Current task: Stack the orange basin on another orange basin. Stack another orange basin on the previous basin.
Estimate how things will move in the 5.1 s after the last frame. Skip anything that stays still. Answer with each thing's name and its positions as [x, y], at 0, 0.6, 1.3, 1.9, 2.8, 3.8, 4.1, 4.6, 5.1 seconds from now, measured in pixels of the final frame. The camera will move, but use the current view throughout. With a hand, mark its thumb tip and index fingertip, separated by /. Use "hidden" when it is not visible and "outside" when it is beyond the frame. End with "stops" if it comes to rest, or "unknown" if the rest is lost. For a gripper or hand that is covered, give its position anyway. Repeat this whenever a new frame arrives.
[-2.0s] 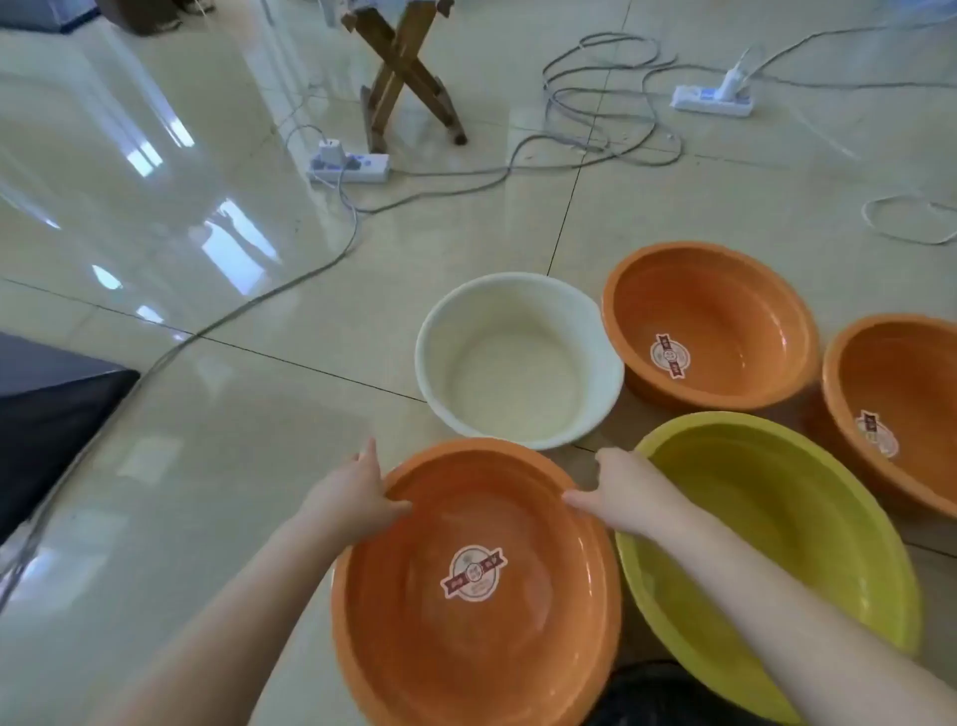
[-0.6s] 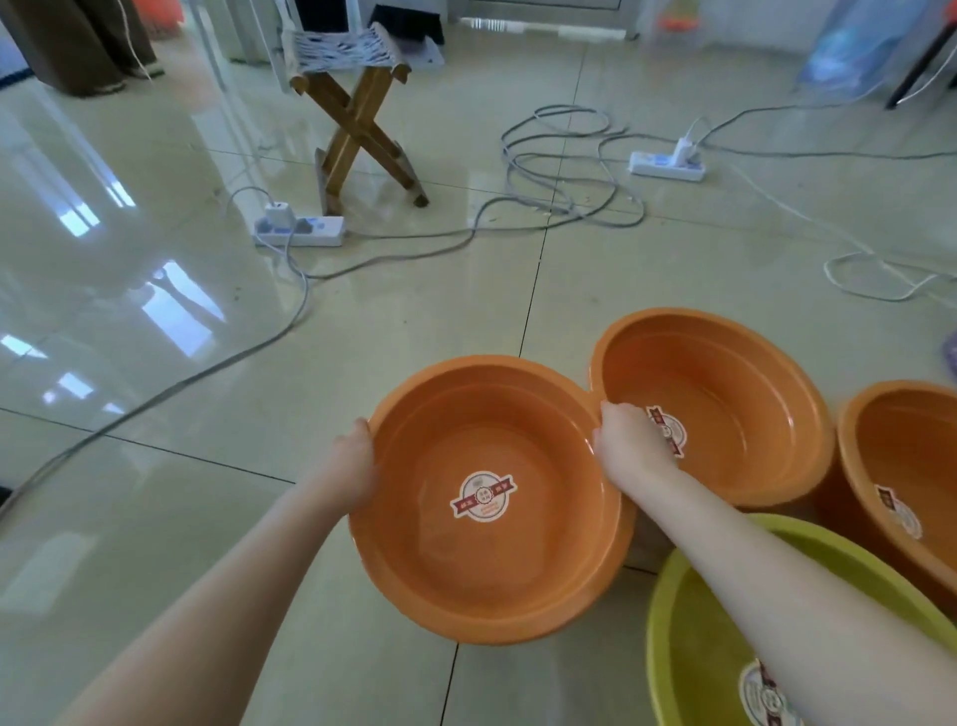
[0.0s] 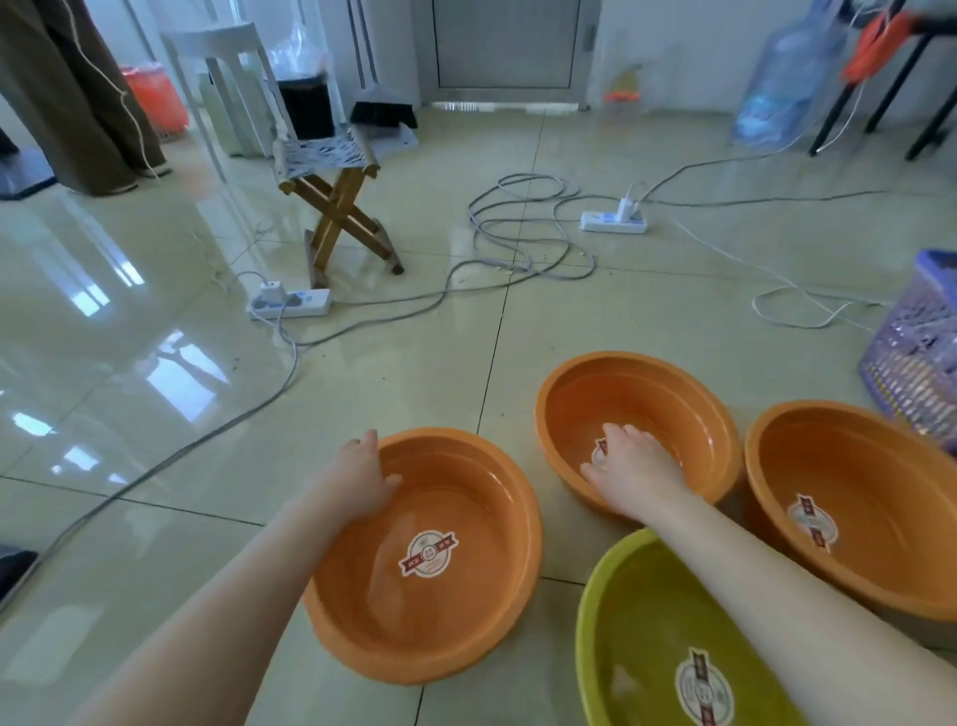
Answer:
orange plastic basin: [425, 554] [437, 522] [437, 522] [437, 522] hidden hidden hidden hidden hidden
orange plastic basin: [639, 431] [632, 434] [611, 414] [426, 475] [408, 543] stops
orange plastic basin: [864, 506] [864, 506] [864, 506] [864, 506] [864, 506] [882, 508] [863, 417] [549, 445] [424, 509]
left hand: [401, 471]/[370, 428] [572, 427]/[526, 395] [521, 408]/[516, 424] [293, 517]/[279, 543] [553, 450]/[494, 388] [761, 455]/[747, 459] [735, 379]/[726, 388] [417, 461]/[397, 483] [311, 577]/[296, 602]
right hand: [583, 457]/[607, 432] [724, 440]/[764, 435] [715, 418]/[721, 418] [539, 432]/[540, 440] [696, 466]/[740, 432] outside outside [675, 444]/[683, 462] [536, 463]/[546, 471]

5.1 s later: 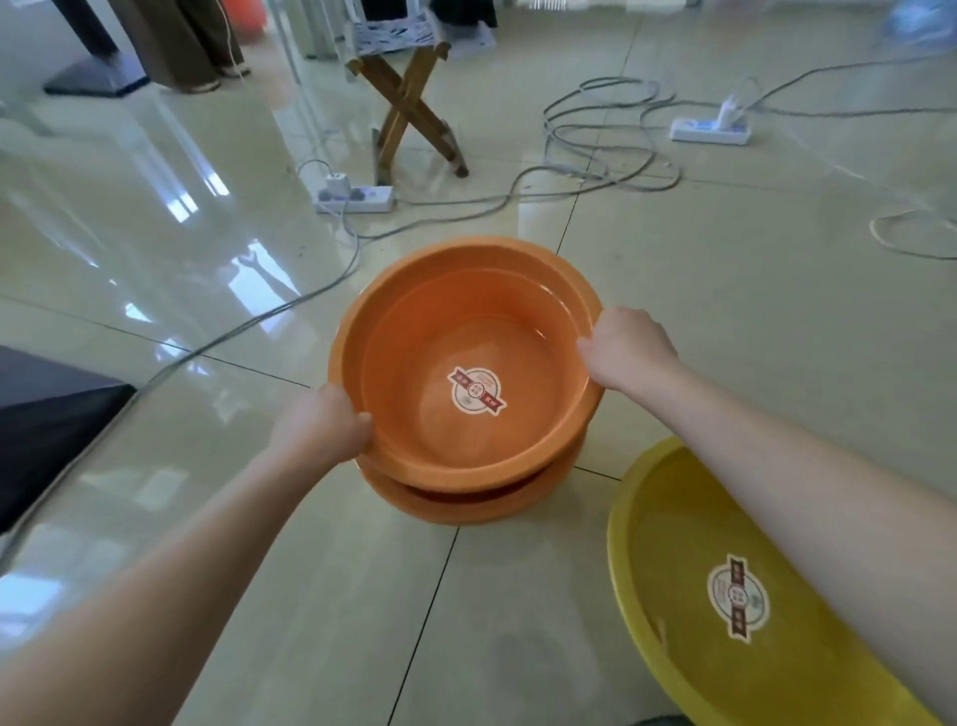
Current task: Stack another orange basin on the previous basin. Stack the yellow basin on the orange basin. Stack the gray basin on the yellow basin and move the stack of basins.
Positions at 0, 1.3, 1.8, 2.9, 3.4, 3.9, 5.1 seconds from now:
orange plastic basin: [467, 364] [461, 421] [461, 421] hidden hidden hidden hidden
yellow plastic basin: [763, 591] [743, 593] [746, 381] [465, 416] [464, 429] stops
gray translucent basin: hidden outside outside outside outside outside [469, 399]
left hand: [356, 412]/[341, 430] [631, 522]/[605, 485] [588, 345]/[568, 335] [372, 419]/[334, 385] [564, 721]/[493, 596] outside [353, 410]/[345, 390]
right hand: [587, 334]/[597, 345] [915, 650]/outside [924, 393]/[946, 401] [569, 391]/[586, 395] [781, 720]/[844, 684] outside [569, 354]/[578, 341]

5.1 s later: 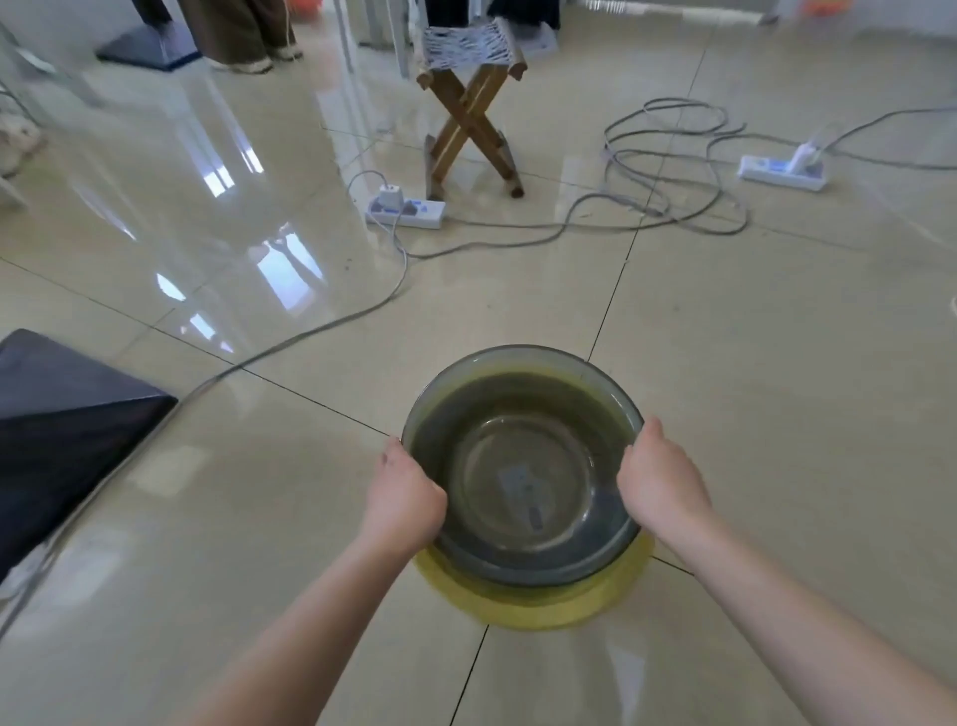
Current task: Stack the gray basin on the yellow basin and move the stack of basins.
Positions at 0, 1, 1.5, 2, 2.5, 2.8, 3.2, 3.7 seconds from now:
yellow plastic basin: [532, 531] [525, 501] [544, 491] outside outside outside outside outside
gray translucent basin: [523, 466] [524, 493] [540, 486] outside outside outside outside outside
left hand: [414, 484]/[403, 454] [438, 467]/[409, 456] [454, 463]/[431, 461] [912, 416]/[858, 382] outside outside outside/[934, 465] outside/[919, 457]
right hand: [646, 450]/[653, 430] [596, 457]/[626, 454] [621, 466]/[643, 466] outside outside outside outside outside

